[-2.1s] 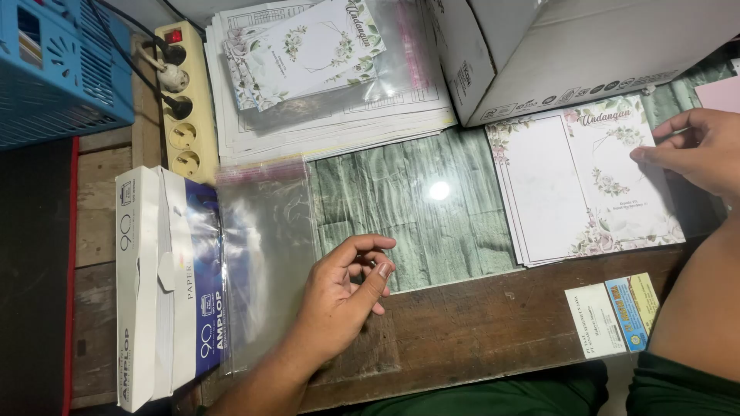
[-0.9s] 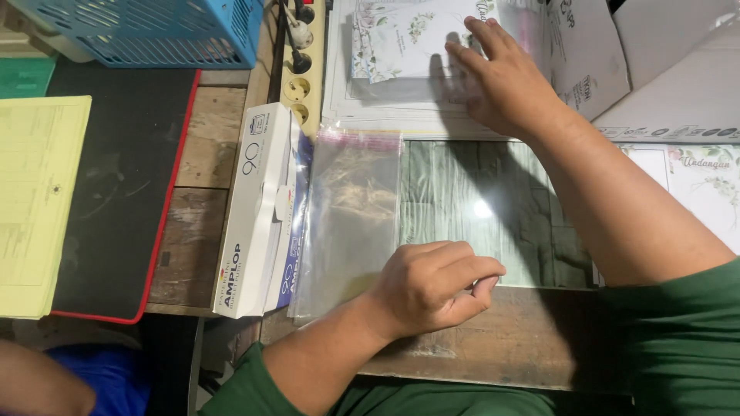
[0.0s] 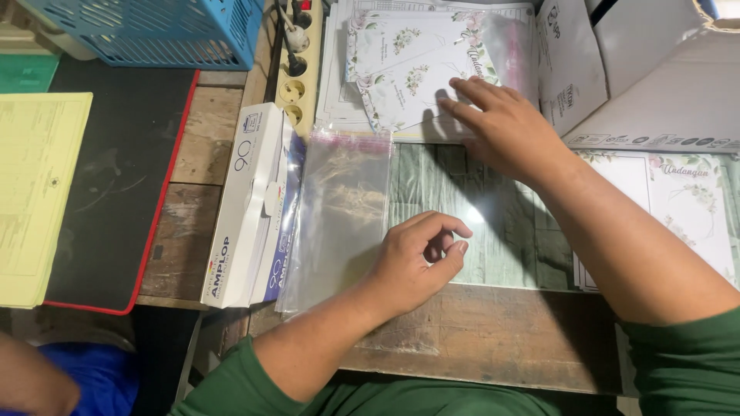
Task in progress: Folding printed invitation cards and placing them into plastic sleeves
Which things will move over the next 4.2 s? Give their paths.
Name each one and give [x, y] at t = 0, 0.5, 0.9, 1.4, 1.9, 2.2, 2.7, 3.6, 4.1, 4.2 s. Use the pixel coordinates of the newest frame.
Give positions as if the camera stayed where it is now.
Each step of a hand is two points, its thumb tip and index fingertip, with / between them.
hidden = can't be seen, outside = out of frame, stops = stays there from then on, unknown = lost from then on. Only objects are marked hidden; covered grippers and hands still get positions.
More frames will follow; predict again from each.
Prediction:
floral invitation card: [430, 86] [442, 104] [459, 183] [494, 211] [477, 202] [475, 200] [475, 198] [508, 202] [560, 196] [565, 193]
clear plastic sleeve: [451, 84] [458, 104] [478, 183] [519, 214] [508, 208] [505, 207] [508, 203] [535, 206] [551, 202] [554, 203]
left hand: [462, 246]/[467, 238] [463, 251]/[468, 245] [393, 193]/[464, 203] [433, 217]/[447, 202] [419, 208]/[426, 189] [419, 209]/[427, 189] [422, 210]/[429, 192] [419, 211]/[423, 191] [422, 204]/[423, 177] [423, 209]/[408, 164]
right hand: [474, 141]/[443, 98] [472, 142]/[471, 137] [514, 157]/[519, 156] [643, 182]/[647, 148] [635, 214]/[632, 198] [637, 208]/[634, 195] [638, 200]/[635, 189] [697, 187]/[620, 194] [722, 161]/[674, 158] [729, 159]/[684, 156]

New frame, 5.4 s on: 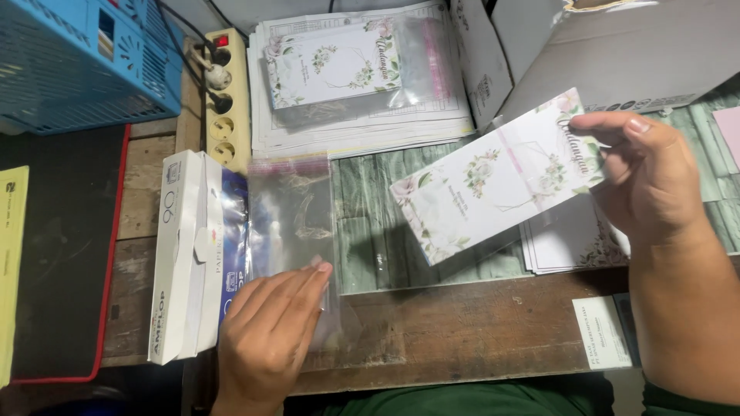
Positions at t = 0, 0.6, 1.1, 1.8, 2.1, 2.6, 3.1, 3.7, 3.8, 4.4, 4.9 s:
floral invitation card: [499, 176] [517, 153] [511, 162] [495, 186] [467, 223] [447, 253] [428, 222] [480, 245] [476, 250] [424, 250] [419, 244]
clear plastic sleeve: [422, 229] [299, 249] [298, 248] [296, 244] [290, 243] stops
left hand: [310, 285]/[326, 268] [264, 312]/[256, 295] [287, 344]/[266, 309] [324, 303]/[288, 280] [389, 312]/[348, 247] [439, 334]/[411, 214] [414, 285]/[381, 195] [389, 278]/[393, 199] [394, 277]/[412, 211] [395, 246]/[344, 189] [393, 239]/[333, 177]
right hand: [621, 124]/[589, 126] [638, 118]/[602, 111] [623, 122]/[594, 118] [592, 139]/[564, 138] [538, 199]/[518, 177] [528, 248]/[477, 160] [487, 217]/[503, 204] [488, 261]/[460, 231] [487, 258]/[451, 228] [469, 249]/[499, 155] [455, 303]/[437, 286]

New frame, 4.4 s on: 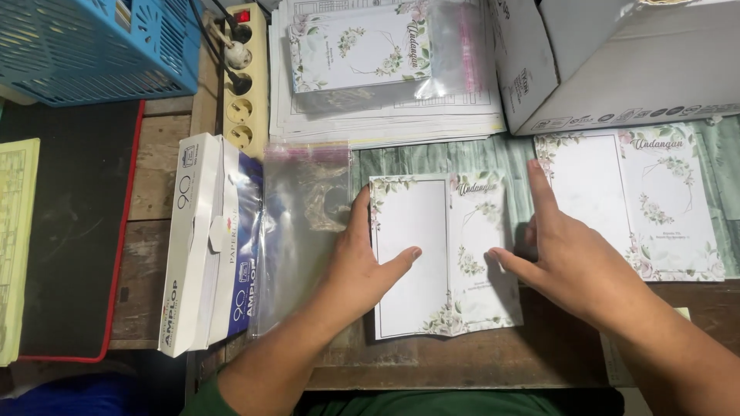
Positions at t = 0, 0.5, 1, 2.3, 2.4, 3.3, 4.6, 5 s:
left hand: [417, 249]/[365, 185] [413, 241]/[354, 172] [417, 237]/[376, 185] [409, 234]/[412, 219] [409, 233]/[413, 217] [409, 231]/[413, 202] stops
right hand: [493, 256]/[533, 159] [474, 312]/[456, 292] [481, 350]/[438, 300] [454, 278]/[448, 244] [464, 295]/[451, 263] [479, 352]/[441, 301] [478, 354]/[445, 315] [451, 278]/[443, 239]

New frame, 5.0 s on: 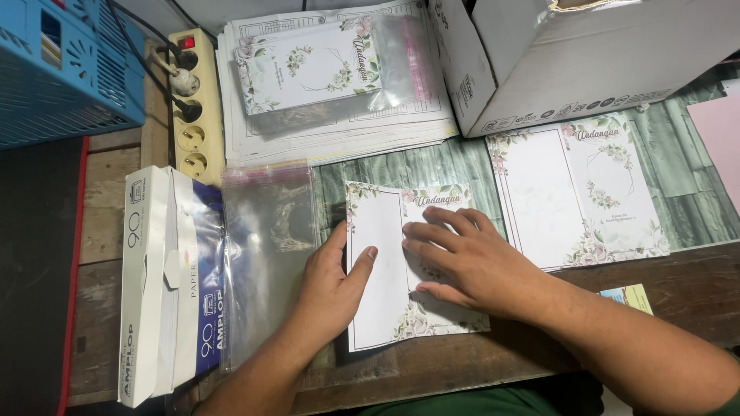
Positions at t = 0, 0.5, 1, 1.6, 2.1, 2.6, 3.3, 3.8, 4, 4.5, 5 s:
floral invitation card: [410, 263] [410, 264] [411, 263] [407, 261] [409, 259] [408, 258] [407, 256] [396, 247] [396, 242] [428, 239] [611, 195]
left hand: [372, 248]/[369, 217] [372, 248]/[369, 218] [372, 248]/[368, 217] [371, 246]/[368, 216] [369, 244]/[370, 215] [371, 244]/[369, 211] [367, 242]/[365, 213] [351, 236]/[323, 200] [346, 236]/[330, 199] [336, 252]/[320, 216] [354, 254]/[377, 218]
right hand: [417, 286]/[406, 248] [420, 317]/[420, 285] [413, 294]/[415, 262] [416, 316]/[418, 287] [424, 347]/[419, 322] [421, 319]/[412, 284] [447, 399]/[427, 372] [429, 295]/[402, 270] [431, 295]/[404, 268] [475, 288]/[437, 269] [648, 259]/[626, 230]

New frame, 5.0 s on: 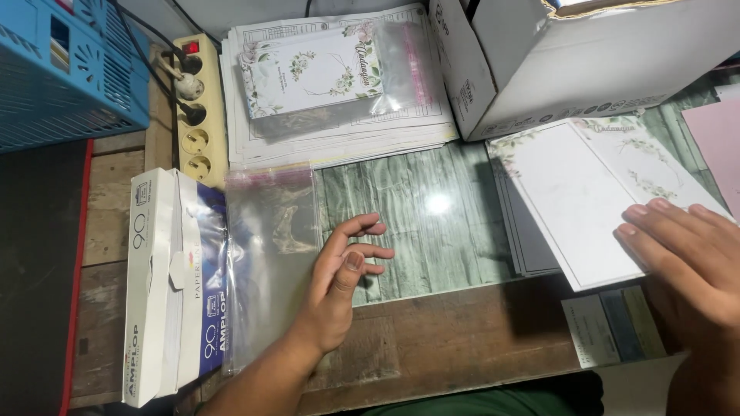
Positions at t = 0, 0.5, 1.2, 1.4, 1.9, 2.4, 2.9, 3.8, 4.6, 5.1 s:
floral invitation card: [607, 196] [580, 197] stops
floral invitation card: [311, 70] [311, 70] [311, 70] [311, 70] [311, 70] [311, 70] [311, 70] [323, 115] [365, 220] [381, 219]
clear plastic sleeve: [335, 75] [335, 75] [335, 75] [335, 75] [335, 75] [335, 75] [335, 75] [341, 112] [387, 225] [400, 226]
left hand: [356, 254]/[378, 219] [362, 250]/[382, 222] [385, 261]/[390, 232] [399, 282]/[405, 255] [402, 317]/[404, 279] [378, 390]/[376, 324] [342, 302]/[343, 281] [352, 291]/[341, 298] [263, 230]/[315, 284] [311, 258]/[318, 235]
right hand: [644, 259]/[622, 230] [610, 268]/[577, 232] [590, 272]/[560, 233] [585, 271]/[559, 232] [579, 255]/[565, 219] [587, 231]/[574, 215] [577, 214]/[572, 195] [368, 140]/[354, 121] [419, 254]/[407, 243] [512, 188]/[518, 130]

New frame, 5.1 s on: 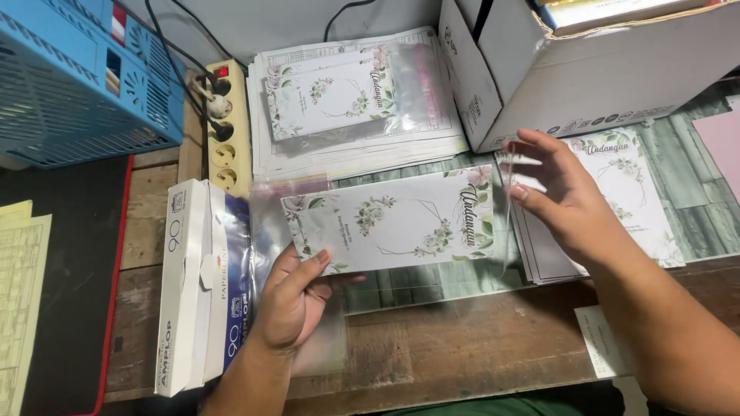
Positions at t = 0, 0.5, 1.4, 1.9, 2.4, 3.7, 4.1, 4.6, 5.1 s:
floral invitation card: [390, 221] [380, 220] [366, 213] [369, 216] [376, 222] [433, 210] [438, 213] [441, 210] [447, 203]
clear plastic sleeve: [407, 225] [407, 222] [394, 213] [396, 217] [400, 226] [417, 219] stops
left hand: [325, 256]/[331, 236] [322, 255]/[330, 249] [314, 254]/[322, 240] [316, 257]/[319, 249] [321, 258]/[330, 235] [326, 250]/[314, 215] [326, 251]/[300, 210] [328, 257]/[294, 210] [327, 264]/[302, 215]
right hand: [512, 189]/[518, 136] [505, 208]/[511, 204] [511, 204]/[508, 197] [510, 206]/[484, 198] [518, 222]/[470, 219] [544, 190]/[524, 178] [548, 191]/[528, 176] [529, 186]/[527, 169] [533, 181]/[533, 160]

